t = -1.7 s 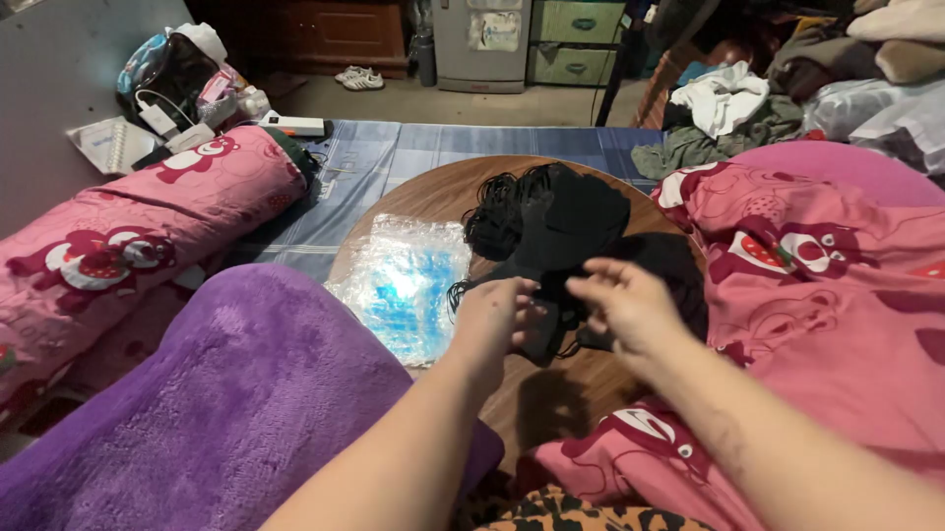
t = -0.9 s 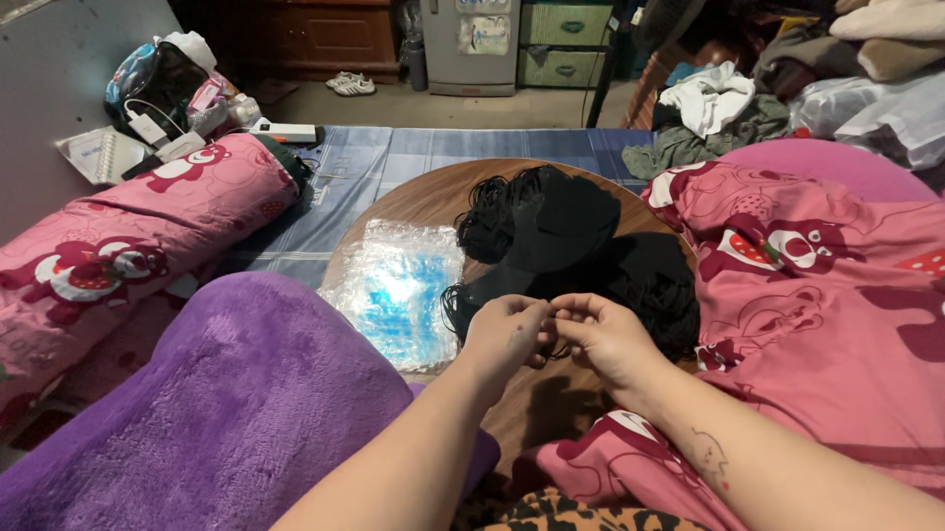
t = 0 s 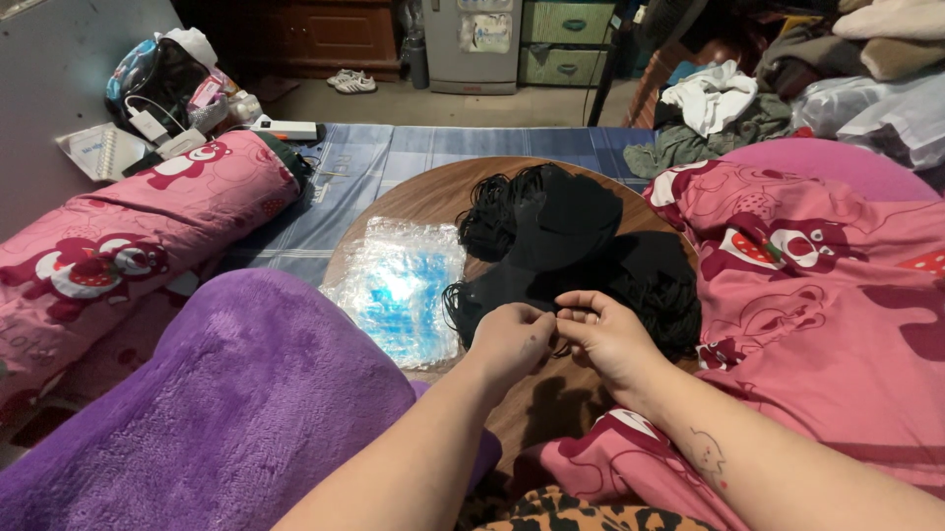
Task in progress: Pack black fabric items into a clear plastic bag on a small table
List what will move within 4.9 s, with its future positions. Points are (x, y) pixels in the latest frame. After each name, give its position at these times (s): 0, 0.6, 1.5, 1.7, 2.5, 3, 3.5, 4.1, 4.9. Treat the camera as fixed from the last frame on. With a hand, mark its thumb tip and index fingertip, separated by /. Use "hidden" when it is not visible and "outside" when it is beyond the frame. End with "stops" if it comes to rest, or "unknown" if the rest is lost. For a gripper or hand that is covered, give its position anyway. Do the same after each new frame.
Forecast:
right hand: (550, 325)/(559, 301) (550, 327)/(555, 306) (551, 330)/(553, 308) (550, 333)/(553, 310) (552, 334)/(550, 311) (553, 337)/(546, 313) (553, 342)/(542, 315) (589, 337)/(630, 303) (613, 334)/(643, 303)

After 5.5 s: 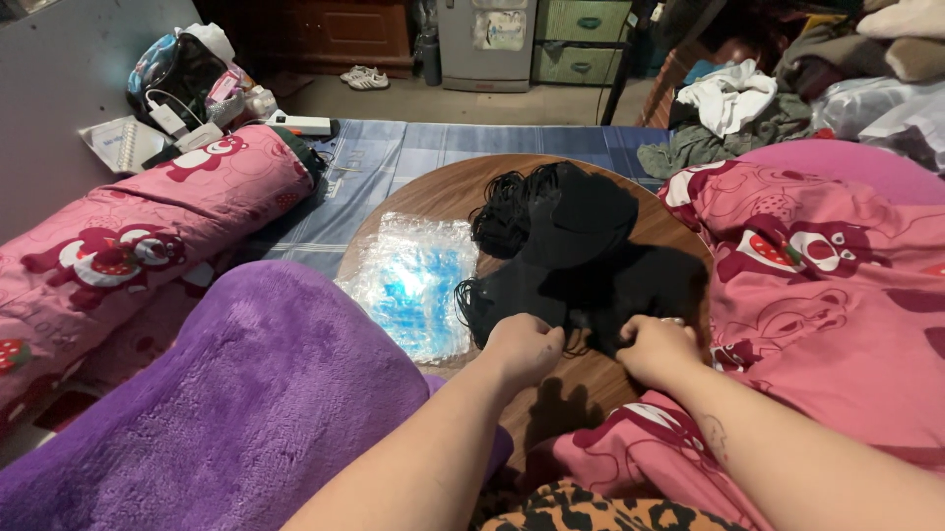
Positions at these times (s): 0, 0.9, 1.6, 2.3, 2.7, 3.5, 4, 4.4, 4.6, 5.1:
stack of black face masks: hidden (652, 282) (651, 275) (568, 273) (571, 283) (549, 297) (533, 295) (542, 299) stops
pile of black face masks: (647, 288) (647, 307) (651, 321) stops
left hand: (558, 332)/(553, 347) (575, 407)/(541, 411) (572, 395)/(536, 403) (539, 269)/(538, 319) (570, 248)/(560, 285) (541, 268)/(542, 288) (507, 269)/(519, 286) (535, 273)/(540, 296) stops
right hand: (623, 350)/(622, 338) (637, 305)/(693, 292) (665, 285)/(692, 288) (603, 270)/(617, 257) (597, 273)/(599, 260) (578, 292)/(580, 276) (645, 289)/(683, 292) (651, 297)/(682, 309) (664, 293)/(682, 301) (689, 285)/(693, 284)

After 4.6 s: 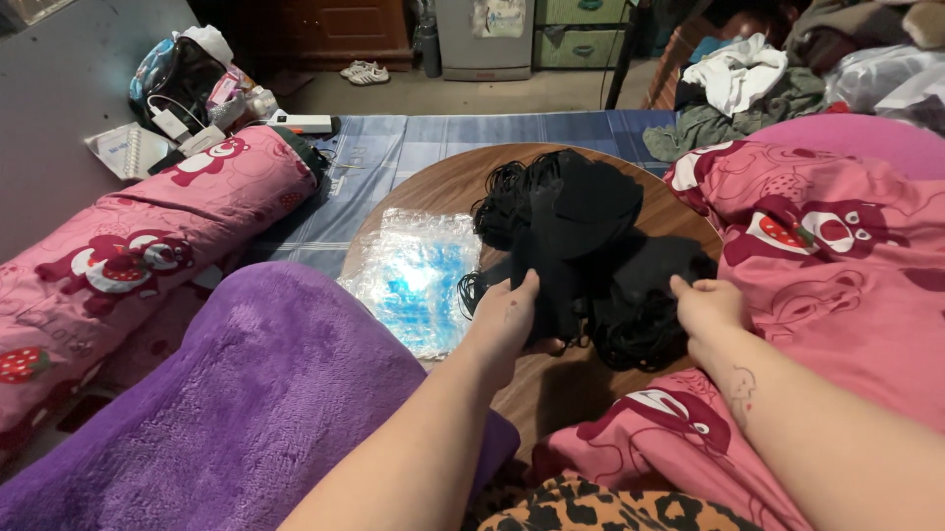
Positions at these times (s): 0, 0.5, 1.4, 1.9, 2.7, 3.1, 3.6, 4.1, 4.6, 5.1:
stack of black face masks: (545, 291) (543, 288) (563, 283) (567, 279) (572, 280) (572, 278) (570, 278) (574, 281) (583, 290) (532, 269)
black face mask: (659, 270) (666, 263) (572, 258) hidden hidden hidden hidden hidden hidden hidden
left hand: (534, 265)/(547, 289) (530, 266)/(544, 287) (536, 250)/(561, 287) (521, 217)/(554, 263) (575, 249)/(581, 287) (577, 253)/(578, 289) (567, 252)/(573, 288) (566, 254)/(577, 282) (581, 255)/(590, 290) (490, 252)/(509, 276)
right hand: (672, 280)/(691, 288) (698, 272)/(702, 271) (603, 234)/(603, 221) (596, 257)/(599, 243) (589, 255)/(592, 239) (590, 259)/(593, 242) (594, 261)/(598, 243) (592, 254)/(599, 236) (596, 261)/(600, 249) (595, 272)/(594, 270)

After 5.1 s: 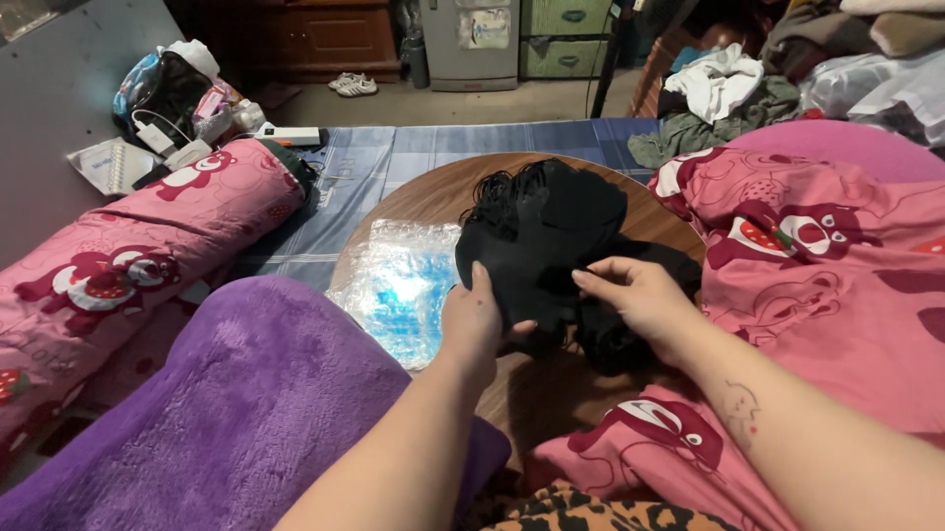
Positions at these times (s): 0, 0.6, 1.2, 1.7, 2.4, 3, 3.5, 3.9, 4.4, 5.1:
stack of black face masks: (517, 277) (506, 287) (520, 292) (517, 290) (527, 291) (557, 297) (560, 301) (564, 306) (560, 314) (566, 321)
black face mask: hidden hidden (571, 203) (572, 208) (624, 220) (564, 295) (563, 299) hidden hidden hidden
left hand: (474, 261)/(494, 284) (470, 276)/(488, 300) (492, 274)/(511, 301) (494, 276)/(518, 304) (512, 271)/(535, 297) (534, 229)/(561, 275) (513, 239)/(557, 284) (564, 270)/(576, 304) (573, 288)/(569, 315) (568, 309)/(567, 327)
right hand: (579, 279)/(579, 277) (598, 251)/(597, 264) (556, 233)/(551, 194) (578, 242)/(572, 193) (632, 151)/(623, 172) (563, 231)/(561, 237) (568, 237)/(568, 245) (562, 237)/(552, 238) (536, 263)/(528, 256) (535, 277)/(547, 279)

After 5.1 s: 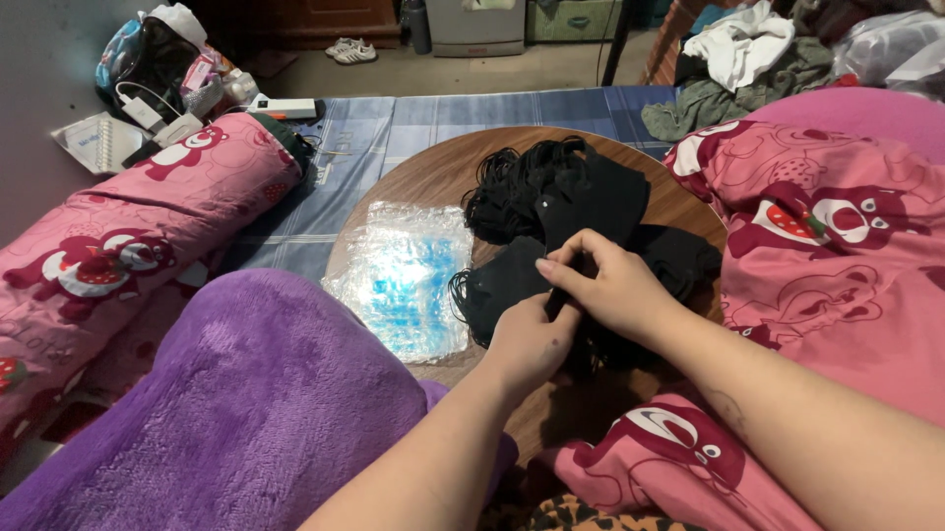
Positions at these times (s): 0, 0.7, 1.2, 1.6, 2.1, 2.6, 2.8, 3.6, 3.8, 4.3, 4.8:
stack of black face masks: (576, 313) (579, 311) (582, 310) (563, 297) (539, 280) (541, 287) (543, 286) (541, 292) (535, 289) (554, 296) (530, 279)
black face mask: hidden hidden hidden hidden hidden (599, 211) (599, 215) (615, 199) (628, 202) (578, 291) (548, 270)
left hand: (579, 301)/(577, 318) (582, 298)/(572, 318) (571, 297)/(566, 318) (547, 268)/(552, 302) (514, 256)/(532, 289) (522, 260)/(534, 290) (537, 260)/(544, 296) (527, 266)/(541, 300) (503, 261)/(518, 290) (536, 242)/(550, 277) (496, 246)/(506, 272)
right hand: (543, 265)/(557, 267) (543, 255)/(539, 264) (571, 246)/(557, 233) (547, 269)/(553, 273) (583, 229)/(581, 258) (590, 236)/(592, 277) (592, 246)/(613, 280) (657, 163)/(666, 173) (667, 149)/(664, 153) (563, 261)/(572, 254) (567, 243)/(576, 236)

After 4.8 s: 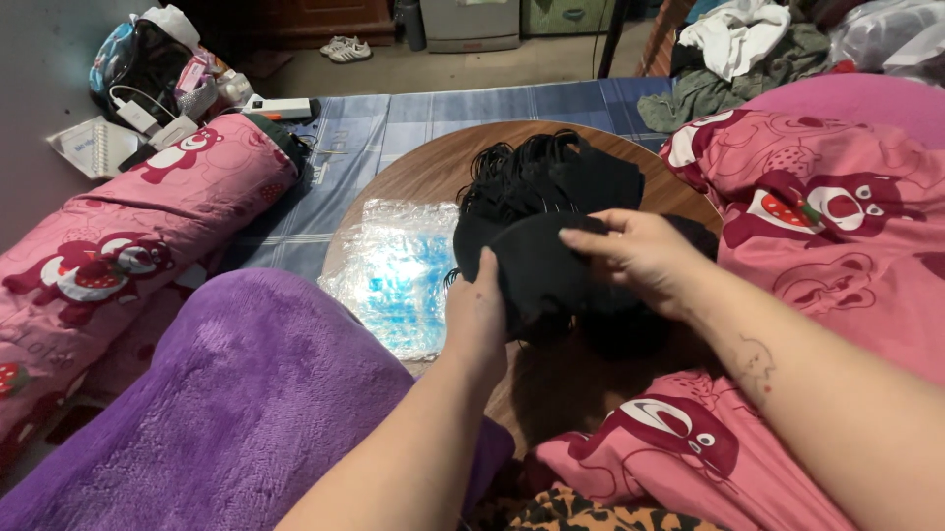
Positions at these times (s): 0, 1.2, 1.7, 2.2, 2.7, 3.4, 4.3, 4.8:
stack of black face masks: (526, 274) (549, 272) (556, 278) (564, 304) (572, 306) (534, 273) (514, 277) (522, 282)
left hand: (490, 242)/(502, 269) (491, 210)/(537, 254) (502, 216)/(553, 263) (573, 289)/(578, 314) (577, 285)/(576, 318) (500, 236)/(528, 272) (459, 251)/(485, 280) (482, 256)/(503, 288)
right hand: (562, 238)/(571, 230) (559, 223)/(559, 209) (562, 233)/(561, 220) (527, 261)/(525, 252) (551, 247)/(545, 246) (553, 255)/(560, 258) (605, 230)/(610, 248) (598, 220)/(609, 248)

